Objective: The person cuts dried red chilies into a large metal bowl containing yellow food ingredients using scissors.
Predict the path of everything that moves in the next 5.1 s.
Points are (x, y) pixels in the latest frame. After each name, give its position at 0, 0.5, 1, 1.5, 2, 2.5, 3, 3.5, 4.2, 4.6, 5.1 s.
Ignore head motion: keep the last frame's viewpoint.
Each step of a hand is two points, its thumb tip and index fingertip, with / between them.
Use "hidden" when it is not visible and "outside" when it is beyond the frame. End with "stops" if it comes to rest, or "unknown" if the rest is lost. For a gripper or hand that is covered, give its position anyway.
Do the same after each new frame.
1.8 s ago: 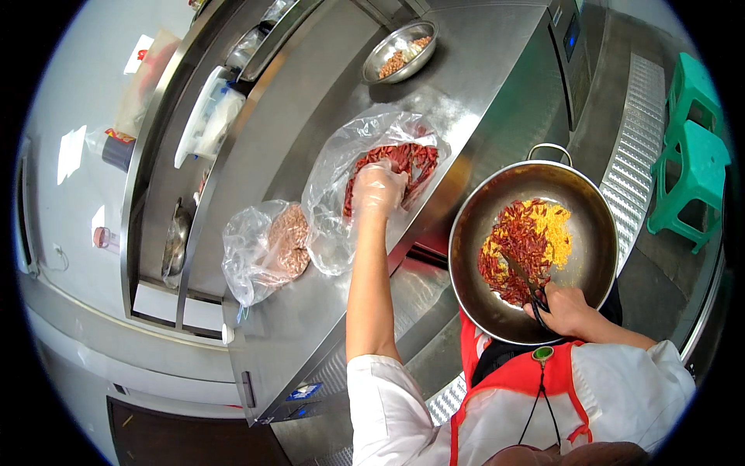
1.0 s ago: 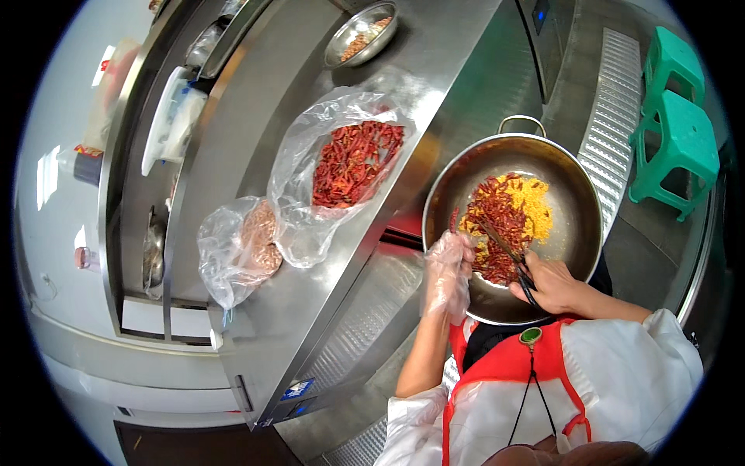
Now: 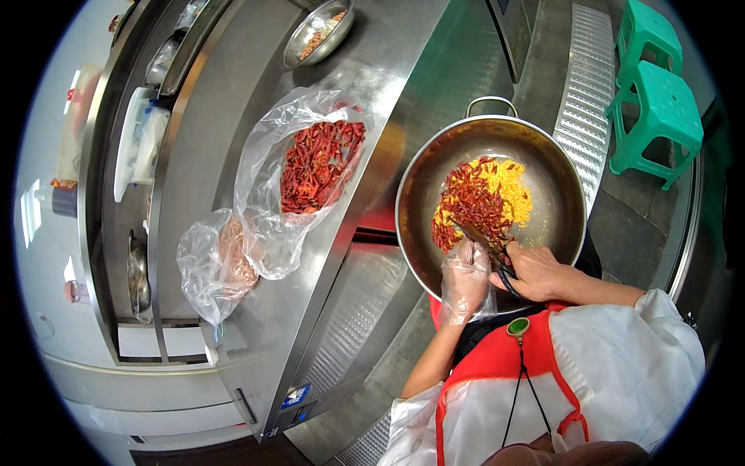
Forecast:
handful of dried red chilies: (469, 241) (471, 242) (461, 241) (462, 239) (463, 240) (456, 243) (454, 243) hidden hidden hidden hidden
handful of dried red chilies: hidden hidden hidden hidden hidden hidden hidden hidden hidden (289, 152) (411, 202)
left hand: (481, 248)/(477, 256) (483, 247)/(479, 255) (471, 246)/(470, 253) (474, 248)/(472, 254) (474, 242)/(476, 253) (468, 246)/(471, 255) (468, 247)/(471, 254) (468, 244)/(470, 249) (320, 158)/(313, 156) (295, 152)/(290, 155) (415, 209)/(423, 218)

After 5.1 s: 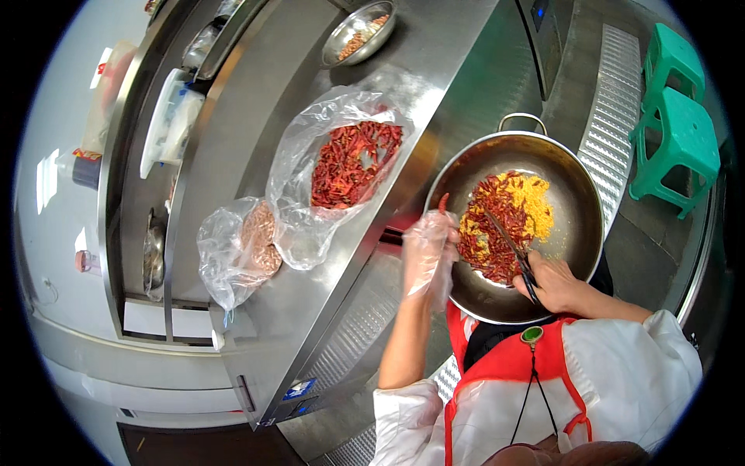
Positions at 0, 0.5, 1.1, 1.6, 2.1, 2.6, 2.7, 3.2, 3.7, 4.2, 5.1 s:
black-handled scissors: (518, 254) (514, 259) (515, 262) (512, 265) (513, 266) (515, 263) (512, 264) (510, 269) (510, 267) (518, 258) (512, 263)
handful of dried red chilies: (443, 206) (490, 236) (489, 243) (482, 246) (485, 247) (483, 242) (480, 243) (478, 250) (479, 249) hidden hidden
left hand: (446, 213)/(453, 223) (494, 244)/(498, 255) (499, 252)/(500, 258) (485, 252)/(490, 255) (493, 257)/(497, 261) (486, 248)/(493, 256) (486, 248)/(489, 259) (490, 256)/(491, 263) (487, 252)/(488, 258) (492, 257)/(490, 256) (338, 166)/(335, 165)
right hand: (515, 281)/(537, 271) (515, 286)/(537, 273) (515, 289)/(538, 274) (512, 293)/(538, 275) (513, 293)/(536, 277) (512, 290)/(540, 274) (511, 293)/(540, 275) (510, 299)/(539, 279) (510, 296)/(537, 278) (515, 284)/(538, 274) (513, 287)/(535, 275)

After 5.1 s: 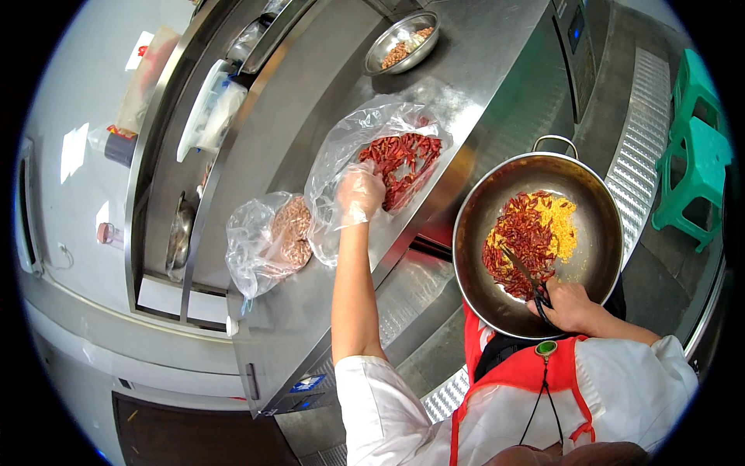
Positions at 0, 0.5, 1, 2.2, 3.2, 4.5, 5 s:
handful of dried red chilies: (371, 168) (409, 192) (497, 251) (506, 259) (500, 264) hidden hidden
left hand: (374, 172)/(371, 171) (419, 201)/(421, 209) (505, 258)/(503, 270) (516, 263)/(511, 274) (509, 269)/(503, 277) (379, 195)/(378, 191) (383, 183)/(380, 171)

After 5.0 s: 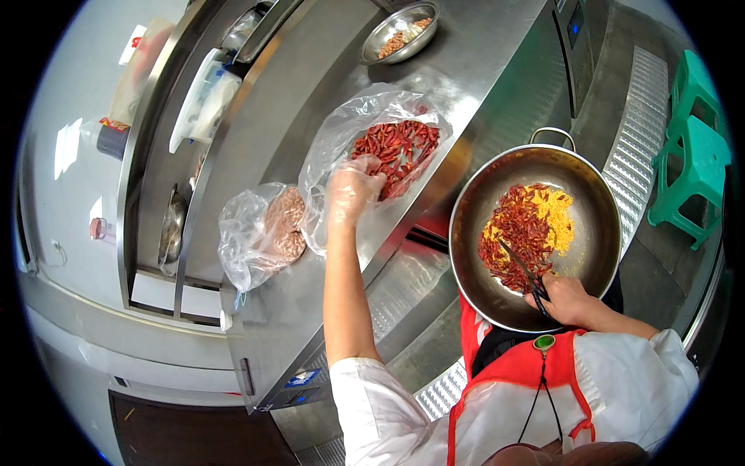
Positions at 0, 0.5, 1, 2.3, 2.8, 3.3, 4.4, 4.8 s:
black-handled scissors: (529, 276) (529, 276) (529, 276) (529, 276) (532, 275) (530, 277) (531, 278) (537, 263)
handful of dried red chilies: (370, 167) (370, 154) (357, 147) (507, 251) (510, 257) (499, 252) (502, 257) hidden
left hand: (378, 175)/(374, 163) (379, 157)/(376, 158) (361, 144)/(356, 149) (511, 265)/(509, 272) (515, 268)/(515, 276) (501, 264)/(502, 271) (507, 262)/(505, 268) (506, 260)/(507, 269)

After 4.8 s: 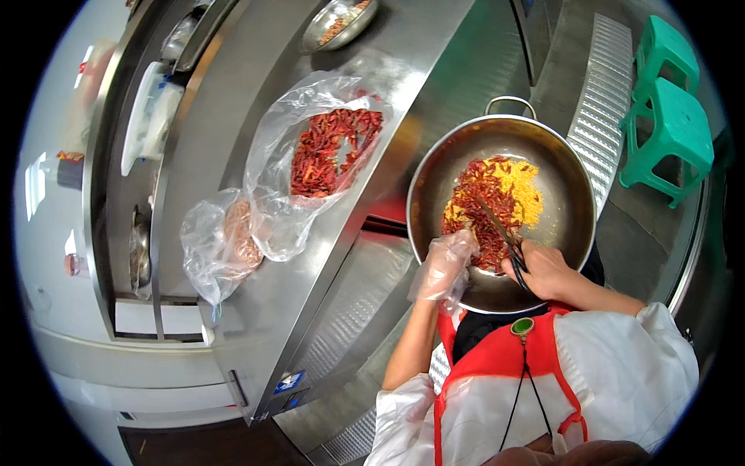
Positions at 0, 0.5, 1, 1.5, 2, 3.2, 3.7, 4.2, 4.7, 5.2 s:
black-handled scissors: (508, 239) (504, 247) (502, 248) (502, 247) (502, 247) (502, 252) stops
handful of dried red chilies: hidden hidden (315, 135) (430, 218) (465, 233) (471, 246) (466, 241) (473, 242) (459, 238) (473, 242)
left hand: (473, 239)/(475, 249) (329, 150)/(327, 153) (324, 139)/(323, 140) (430, 235)/(435, 236) (472, 241)/(474, 239) (478, 251)/(481, 255) (472, 245)/(478, 249) (481, 251)/(482, 247) (465, 241)/(470, 244) (480, 246)/(485, 252)
right hand: (504, 265)/(528, 259) (502, 272)/(526, 264) (502, 270)/(524, 262) (502, 278)/(523, 263) stops

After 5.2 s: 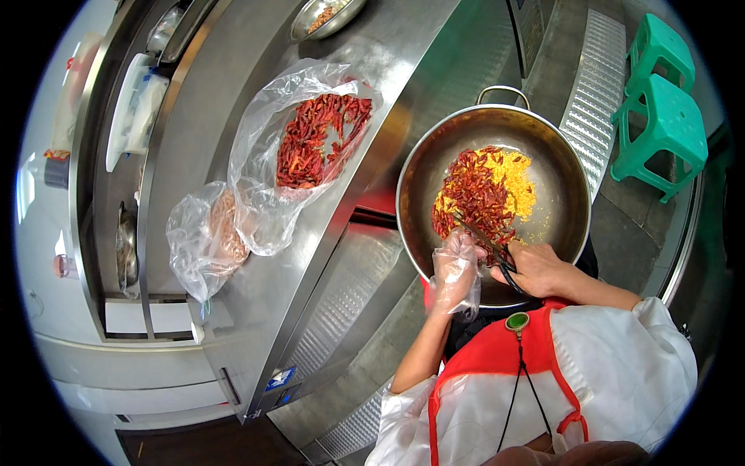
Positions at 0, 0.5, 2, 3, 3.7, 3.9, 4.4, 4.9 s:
handful of dried red chilies: hidden hidden hidden hidden hidden (303, 123) (363, 189) (451, 221)
left hand: (471, 238)/(476, 244) (470, 238)/(470, 246) (473, 241)/(469, 250) (322, 169)/(323, 164) (326, 132)/(323, 135) (312, 137)/(309, 140) (366, 192)/(380, 204) (460, 229)/(466, 238)

